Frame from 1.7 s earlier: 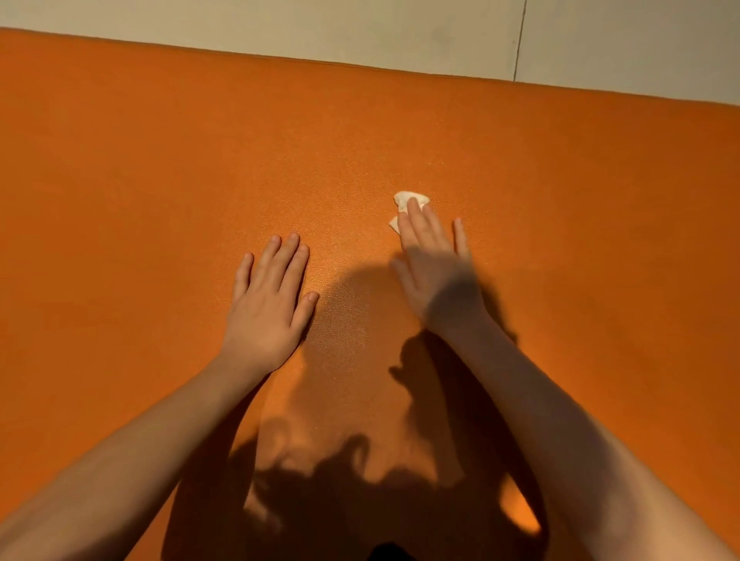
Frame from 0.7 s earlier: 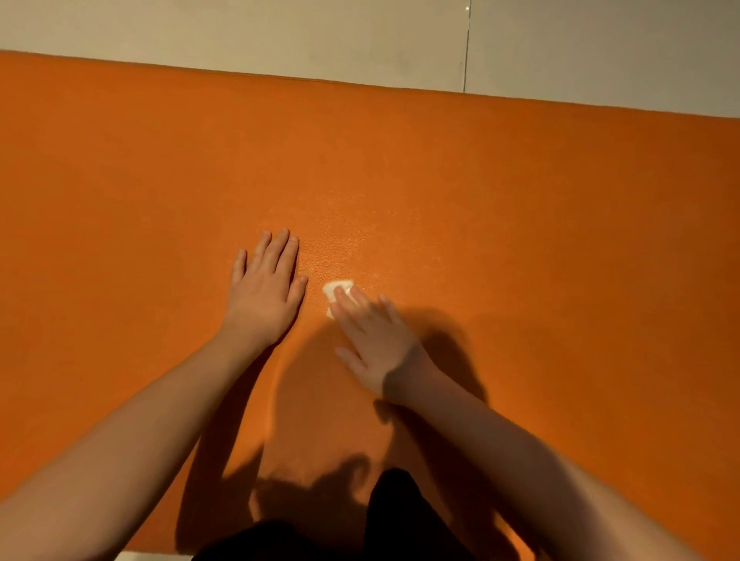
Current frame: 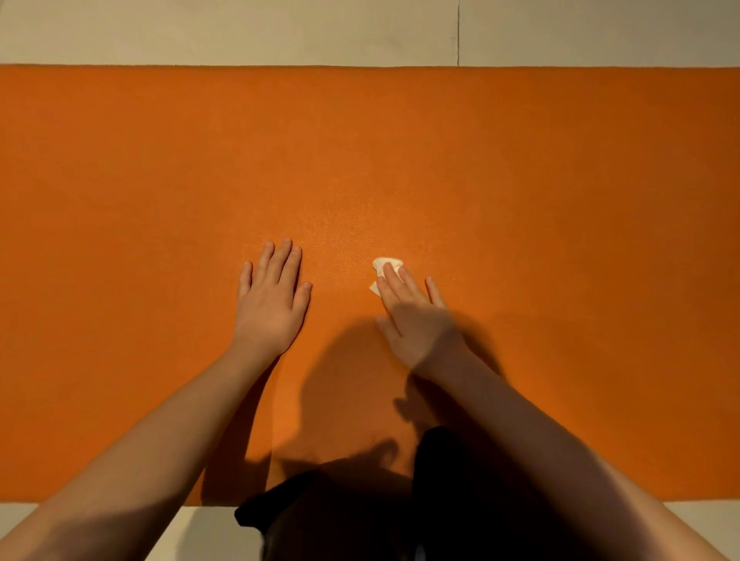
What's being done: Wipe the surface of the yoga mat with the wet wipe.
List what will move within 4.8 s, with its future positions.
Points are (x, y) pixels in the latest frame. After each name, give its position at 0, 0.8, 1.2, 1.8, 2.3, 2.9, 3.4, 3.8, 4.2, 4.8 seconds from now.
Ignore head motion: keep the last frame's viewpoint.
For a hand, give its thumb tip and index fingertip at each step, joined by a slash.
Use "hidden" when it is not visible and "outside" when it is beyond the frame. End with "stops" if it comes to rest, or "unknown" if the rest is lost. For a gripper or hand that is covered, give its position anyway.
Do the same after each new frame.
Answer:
white wet wipe: (385, 273) (355, 344) (356, 350) (352, 358) (317, 358) (253, 383) (313, 311) (335, 287) (343, 271) (289, 287)
left hand: (306, 280)/(295, 246) (298, 352)/(295, 311) (290, 368)/(290, 328) (269, 374)/(274, 334) (226, 378)/(233, 334) (205, 355)/(212, 325) (217, 359)/(208, 317) (234, 337)/(222, 295) (235, 335)/(226, 294) (250, 295)/(241, 256)
right hand: (374, 309)/(379, 271) (353, 382)/(351, 336) (338, 388)/(348, 342) (350, 397)/(345, 348) (316, 398)/(314, 350) (243, 437)/(251, 378) (291, 347)/(312, 304) (310, 319)/(331, 281) (313, 304)/(338, 266) (283, 327)/(291, 280)

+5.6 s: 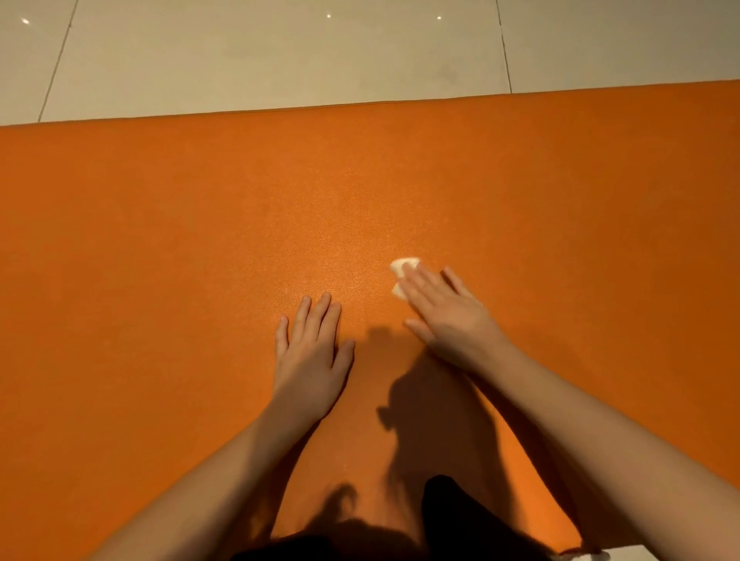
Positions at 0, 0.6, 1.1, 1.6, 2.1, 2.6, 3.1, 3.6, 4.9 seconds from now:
white wet wipe: (405, 273) (426, 225) (396, 221) (430, 171) (429, 144) (407, 135) (408, 108) (376, 97) (351, 205)
left hand: (350, 337)/(336, 295) (345, 266)/(330, 237) (342, 248)/(324, 217) (342, 246)/(324, 216) (342, 245)/(325, 216) (342, 248)/(324, 218) (343, 245)/(324, 218) (342, 247)/(325, 219) (311, 253)/(291, 224)
right hand: (406, 315)/(405, 273) (398, 266)/(416, 228) (395, 263)/(394, 227) (416, 206)/(428, 169) (399, 182)/(421, 147) (396, 170)/(404, 133) (396, 138)/(405, 107) (354, 126)/(367, 96) (356, 240)/(350, 208)

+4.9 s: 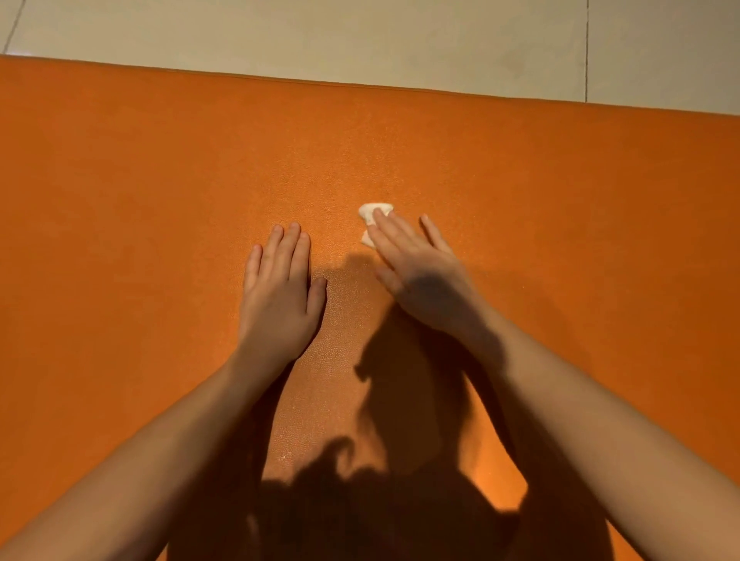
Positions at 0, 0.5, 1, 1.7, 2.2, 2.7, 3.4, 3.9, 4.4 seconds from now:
white wet wipe: (375, 220) (426, 213) (430, 238) (346, 339) (357, 362) (338, 415) (324, 453) (313, 433) (217, 515)
left hand: (319, 272)/(300, 230) (307, 296)/(296, 255) (303, 297)/(296, 257) (301, 302)/(294, 258) (258, 425)/(253, 370) (247, 456)/(246, 398) (229, 507)/(237, 436) (177, 478)/(184, 411) (176, 475)/(179, 412)
right hand: (375, 265)/(373, 221) (406, 257)/(416, 213) (401, 285)/(417, 241) (353, 388)/(345, 335) (347, 412)/(353, 353) (322, 471)/(330, 405) (313, 503)/(316, 437) (296, 484)/(305, 420) outside/(211, 503)

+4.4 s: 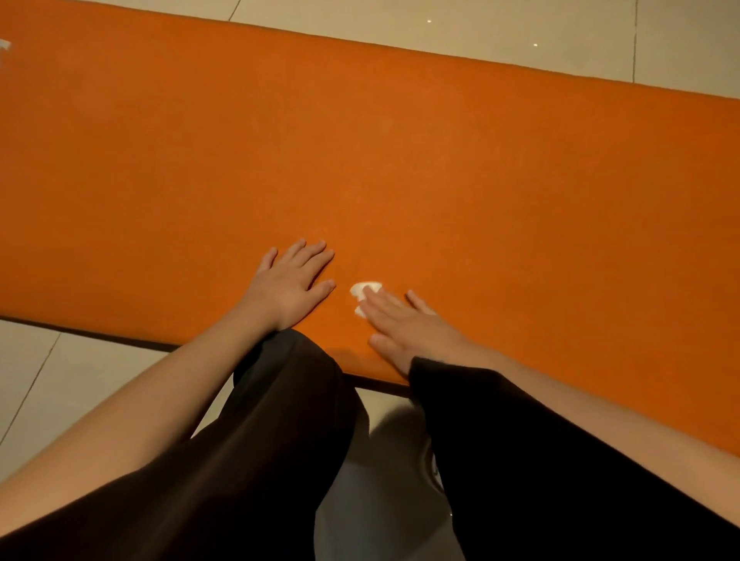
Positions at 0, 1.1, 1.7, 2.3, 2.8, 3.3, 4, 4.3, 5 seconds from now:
white wet wipe: (365, 295) (341, 323) (364, 277) (412, 224) (394, 227) (381, 218) (381, 196) (386, 190) (432, 138)
left hand: (333, 276)/(332, 244) (327, 257)/(326, 236) (329, 262)/(325, 236) (331, 259)/(327, 236) (342, 245)/(330, 215) (344, 239)/(331, 209) (354, 225)/(341, 201) (360, 215)/(347, 190) (360, 215)/(351, 194)
right hand: (368, 332)/(357, 294) (361, 361)/(336, 317) (364, 313)/(360, 273) (394, 253)/(406, 222) (378, 262)/(389, 225) (377, 249)/(378, 212) (379, 229)/(379, 191) (384, 221)/(384, 185) (409, 166)/(422, 140)

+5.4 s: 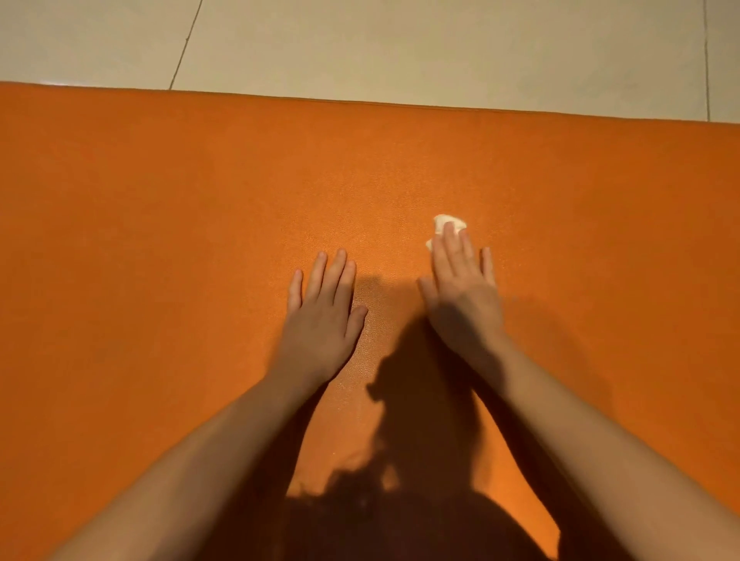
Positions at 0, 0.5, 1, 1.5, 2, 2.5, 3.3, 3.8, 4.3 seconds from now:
white wet wipe: (446, 229) (400, 241) (423, 198) (479, 132) (447, 137) (421, 106) (369, 139) (362, 196) (362, 238)
left hand: (364, 303)/(350, 262) (370, 243)/(352, 201) (366, 244)/(352, 207) (366, 243)/(352, 206) (365, 244)/(350, 208) (364, 246)/(352, 207) (320, 249)/(305, 214) stops
right hand: (421, 274)/(432, 235) (395, 292)/(397, 254) (418, 241)/(421, 201) (447, 166)/(474, 132) (428, 181)/(443, 137) (410, 136)/(420, 99) (353, 186)/(364, 141) (362, 236)/(362, 194) (356, 289)/(358, 246)

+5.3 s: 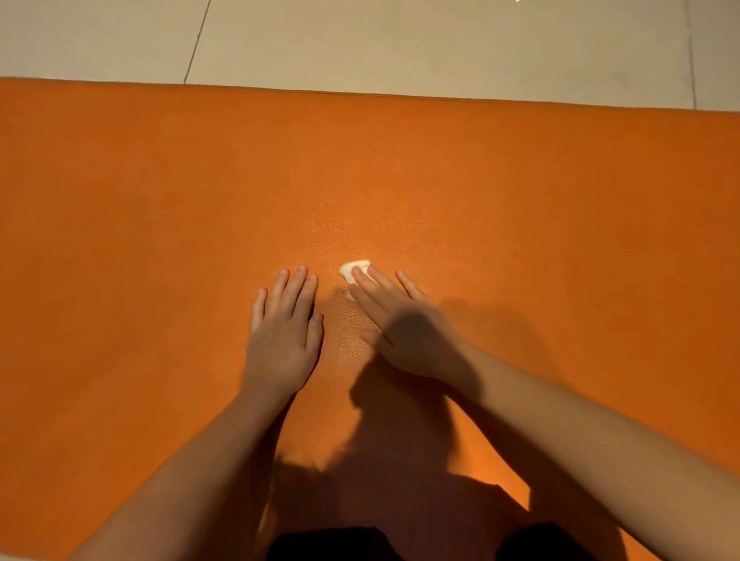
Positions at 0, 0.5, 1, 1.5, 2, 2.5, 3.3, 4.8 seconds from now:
white wet wipe: (356, 275) (367, 317) (365, 345) (368, 361) (344, 390) (366, 375) (338, 418) (303, 437)
left hand: (317, 311)/(311, 275) (315, 317)/(307, 275) (309, 353)/(305, 307) (301, 382)/(298, 337) (299, 381)/(298, 337) (300, 381)/(299, 337) (293, 383)/(298, 338) (250, 410)/(258, 366)
right hand: (363, 329)/(354, 284) (375, 361)/(364, 312) (370, 386)/(361, 337) (367, 405)/(363, 355) (346, 435)/(341, 380) (364, 416)/(361, 364) (344, 462)/(330, 406) (313, 478)/(295, 428)

